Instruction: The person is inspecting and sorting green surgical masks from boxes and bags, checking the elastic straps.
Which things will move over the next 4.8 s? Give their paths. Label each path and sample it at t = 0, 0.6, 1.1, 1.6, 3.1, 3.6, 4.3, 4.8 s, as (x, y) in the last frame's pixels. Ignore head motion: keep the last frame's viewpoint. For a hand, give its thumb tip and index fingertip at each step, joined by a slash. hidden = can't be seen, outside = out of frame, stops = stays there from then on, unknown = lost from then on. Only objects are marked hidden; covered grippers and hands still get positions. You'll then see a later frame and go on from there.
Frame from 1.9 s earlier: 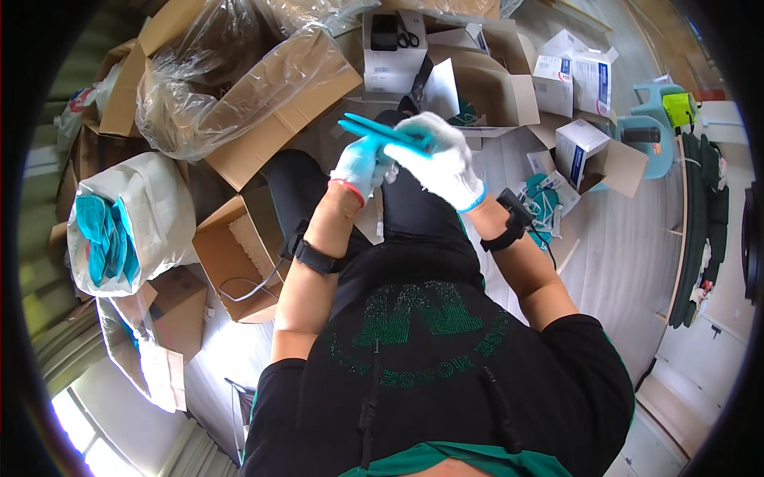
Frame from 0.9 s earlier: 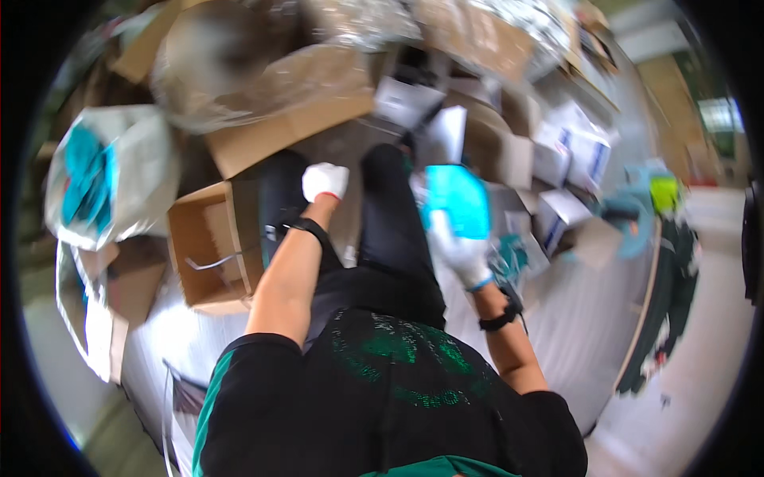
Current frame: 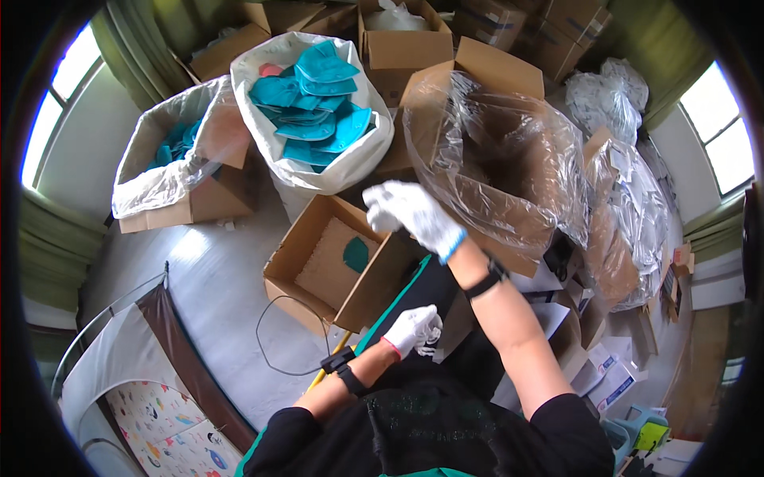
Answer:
bundle of white elastic straps: (430, 339) (467, 278) (476, 302) (423, 319) (471, 345) (469, 344) (436, 333) (462, 338)
left hand: (434, 307)/(439, 326) (452, 225)/(456, 241) (483, 239)/(482, 254) (400, 254)/(403, 265) (472, 329)/(465, 342) (479, 330)/(474, 340) (447, 300)/(452, 287) (467, 324)/(468, 316)
right hand: (386, 194)/(371, 207) (482, 295)/(461, 301) (481, 318)/(465, 325) (448, 350)/(448, 360) (491, 346)/(483, 341) (477, 341)/(475, 337) (507, 387)/(506, 394) (499, 328)/(504, 323)

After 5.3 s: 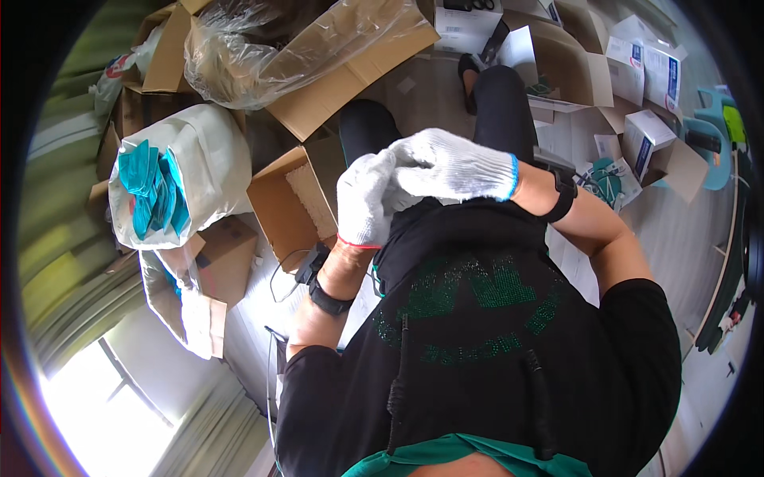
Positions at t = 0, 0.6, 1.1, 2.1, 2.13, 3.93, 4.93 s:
bundle of white elastic straps: (396, 191) (360, 152) (404, 181) (374, 178) (374, 178) (277, 230) hidden
left hand: (396, 187)/(395, 168) (368, 143)/(356, 159) (399, 158)/(397, 169) (320, 133)/(379, 150) (321, 134)/(379, 151) (280, 235)/(277, 219) (313, 73)/(285, 42)
right hand: (402, 181)/(405, 179) (459, 159)/(449, 165) (412, 171)/(416, 163) (393, 126)/(386, 126) (390, 133)/(382, 130) (360, 165)/(359, 170) (525, 119)/(520, 123)

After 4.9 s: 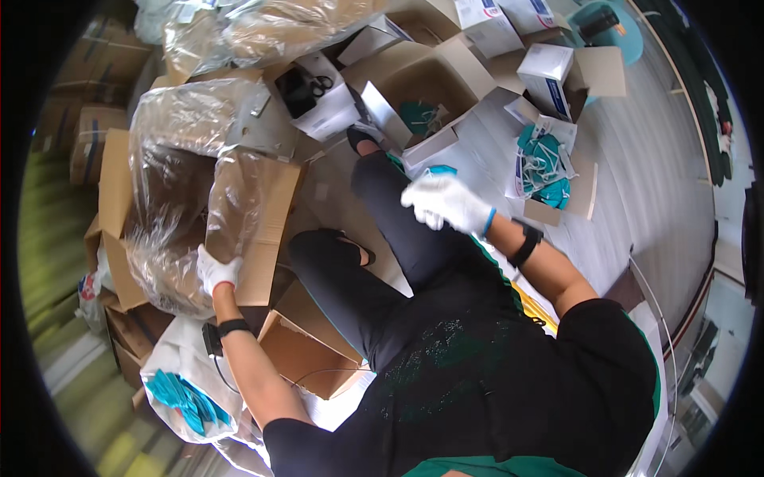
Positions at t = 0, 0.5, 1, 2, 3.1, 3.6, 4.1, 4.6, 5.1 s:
teal mask with white straps: (418, 117) (418, 117) (407, 117) (428, 240) (273, 228) (271, 280) (276, 272) (246, 231) (232, 272)
teal mask with white straps: (441, 171) (441, 171) (441, 171) (441, 171) (441, 171) (434, 167) (421, 160) (401, 149) (323, 205)
left hand: (237, 258)/(198, 245) (228, 272)/(190, 268) (232, 269)/(190, 267) (392, 175)/(424, 187) (286, 256)/(292, 253) (279, 278)/(291, 291) (276, 280)/(298, 283) (273, 242)/(285, 228) (272, 239)/(295, 236)
right hand: (412, 195)/(411, 202) (425, 117)/(432, 95) (420, 113)/(423, 110) (496, 184)/(476, 166) (479, 220)/(482, 214) (451, 206)/(457, 206) (459, 194)/(457, 194) (429, 166)/(427, 164) (382, 214)/(387, 216)

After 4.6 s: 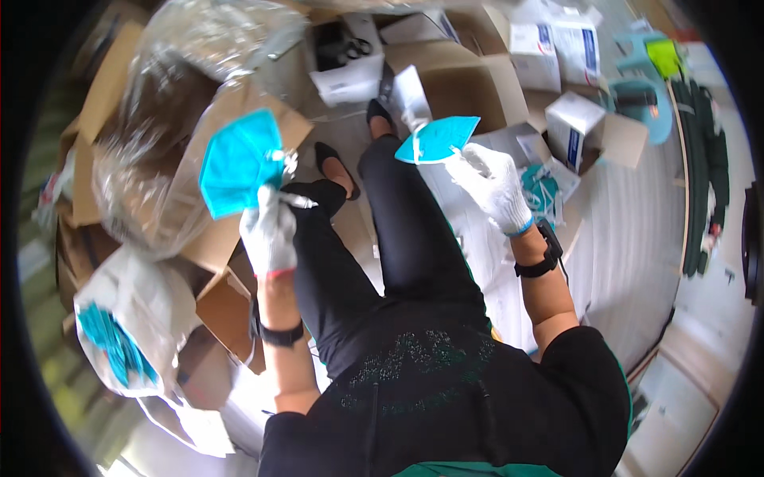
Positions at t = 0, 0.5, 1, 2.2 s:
teal mask with white straps: (242, 163) (243, 157) (270, 181) (281, 172)
teal mask with white straps: (438, 140) (359, 156) (315, 165) (338, 155)
left hand: (263, 187)/(281, 177) (268, 183)/(296, 188) (278, 206)/(301, 208) (258, 173)/(260, 157)
right hand: (459, 167)/(454, 165) (418, 197)/(421, 202) (344, 200)/(346, 198) (325, 238)/(315, 221)

